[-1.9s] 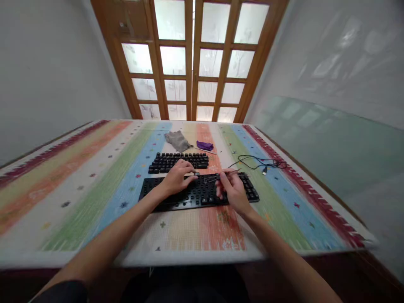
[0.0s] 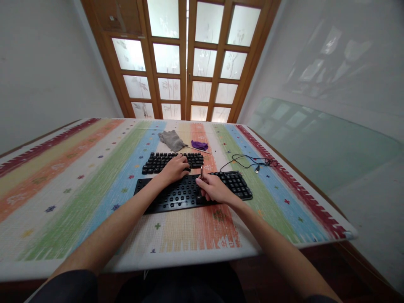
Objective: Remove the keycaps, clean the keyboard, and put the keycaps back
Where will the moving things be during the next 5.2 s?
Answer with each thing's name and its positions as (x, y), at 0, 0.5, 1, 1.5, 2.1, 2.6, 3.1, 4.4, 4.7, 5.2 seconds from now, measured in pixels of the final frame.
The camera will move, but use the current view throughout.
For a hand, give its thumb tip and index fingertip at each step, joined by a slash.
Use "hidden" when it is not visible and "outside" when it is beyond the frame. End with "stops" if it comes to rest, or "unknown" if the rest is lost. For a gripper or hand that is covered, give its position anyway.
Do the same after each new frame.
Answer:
wire keycap puller: (202, 175) (208, 165) (212, 168) (218, 169) (220, 173) (219, 186) (209, 192) (210, 180) (210, 180) (215, 175)
black keycap: hidden (204, 175) (203, 174) (203, 176) (206, 176) (198, 168) (197, 169) (194, 169) hidden hidden
left hand: (188, 172)/(189, 171) (200, 174)/(200, 172) (201, 178)/(201, 175) (202, 179)/(200, 177) (205, 176)/(204, 175) (199, 171)/(199, 169) (197, 171)/(197, 170) (194, 170)/(193, 171) (194, 170)/(194, 171) (196, 172)/(195, 175)
right hand: (195, 180)/(199, 186) (205, 168)/(203, 169) (208, 171)/(206, 173) (214, 171)/(213, 172) (216, 175)/(215, 176) (215, 189)/(214, 191) (205, 198)/(205, 200) (205, 185)/(206, 190) (205, 185)/(205, 190) (208, 179)/(209, 186)

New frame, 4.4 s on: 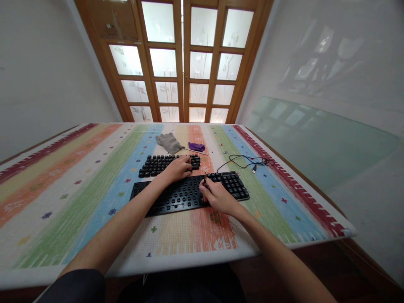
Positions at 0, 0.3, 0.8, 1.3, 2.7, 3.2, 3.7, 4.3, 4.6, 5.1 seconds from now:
wire keycap puller: (205, 182) (206, 182) (210, 176) (215, 173) (220, 183) (210, 189) (212, 182) (211, 180) stops
black keycap: hidden hidden hidden (205, 185) (198, 179) (199, 174) (198, 172) (196, 169) hidden hidden
left hand: (191, 172)/(190, 173) (190, 172)/(190, 173) (192, 174)/(191, 177) (202, 191)/(204, 185) (195, 183)/(199, 182) (198, 181)/(205, 173) (197, 176)/(200, 175) (196, 173)/(200, 171) (195, 174)/(196, 175) (195, 173)/(196, 174)
right hand: (200, 186)/(201, 192) (201, 187)/(201, 192) (204, 181)/(205, 188) (210, 177)/(208, 179) (215, 188)/(215, 192) (207, 197)/(207, 199) (209, 188)/(208, 192) (207, 186)/(207, 190) stops

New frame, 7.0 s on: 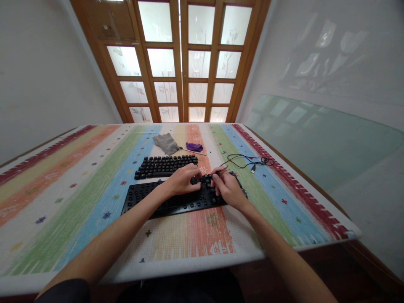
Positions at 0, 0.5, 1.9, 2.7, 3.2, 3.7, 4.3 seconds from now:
black keycap: (198, 179) (198, 171) (199, 171) hidden hidden hidden hidden
left hand: (199, 183)/(199, 182) (194, 172)/(195, 172) (197, 173)/(201, 175) (203, 170)/(200, 175) (203, 173)/(202, 173) (201, 173)/(199, 173) (200, 173)/(204, 172)

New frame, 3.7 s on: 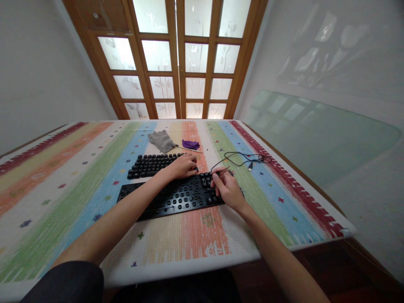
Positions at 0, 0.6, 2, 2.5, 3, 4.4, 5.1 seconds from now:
black keyboard: (181, 194) (181, 194) (177, 195) (180, 195) (172, 200) (168, 201) (168, 201)
wire keycap puller: (220, 170) (219, 171) (223, 168) (229, 163) (242, 155) (249, 168) (258, 178)
black USB cable: (245, 158) (245, 158) (245, 158) (245, 158) (235, 159) (242, 161) (249, 175)
left hand: (197, 171)/(195, 172) (196, 171)/(200, 171) (198, 211)/(198, 184) (197, 212)/(198, 183) (184, 223)/(190, 188) stops
right hand: (213, 174)/(212, 176) (213, 175)/(212, 176) (216, 169)/(215, 170) (222, 164)/(221, 164) (235, 154)/(236, 161) (242, 168)/(240, 166) (252, 181)/(249, 180)

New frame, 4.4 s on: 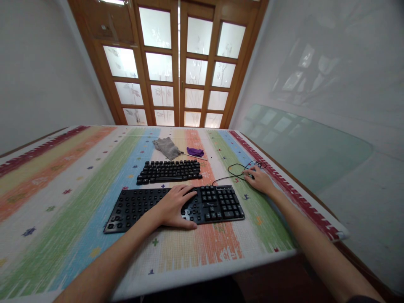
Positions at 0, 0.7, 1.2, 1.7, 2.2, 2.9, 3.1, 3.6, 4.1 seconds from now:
wire keycap puller: (251, 175) (261, 185) (233, 175) (218, 174) (215, 176) (209, 170) (211, 170) stops
black USB cable: (245, 169) (254, 181) (259, 179) stops
right hand: (245, 176)/(243, 173) (256, 187)/(253, 186) (229, 180)/(225, 177) (214, 178)/(212, 181) (211, 179)/(211, 184) (203, 169)/(205, 177) (205, 170)/(207, 176) (206, 176)/(205, 180) (206, 176)/(206, 182)

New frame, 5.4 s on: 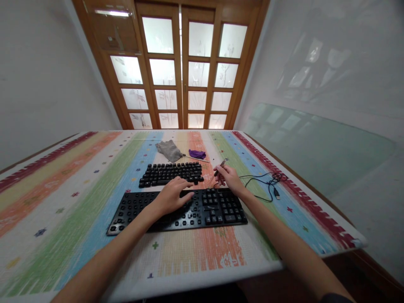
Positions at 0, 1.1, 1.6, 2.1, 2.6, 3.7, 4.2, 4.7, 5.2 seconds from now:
wire keycap puller: (220, 167) (228, 170) stops
left hand: (193, 194)/(195, 189) (194, 185)/(201, 186) (202, 180)/(202, 179) (208, 156)/(208, 157) (214, 159)/(210, 160) (212, 163)/(208, 163) (212, 162)/(208, 162) (209, 165)/(208, 162) (207, 164)/(210, 159)
right hand: (215, 166)/(214, 172) (225, 167)/(222, 174) (227, 168)/(224, 174) stops

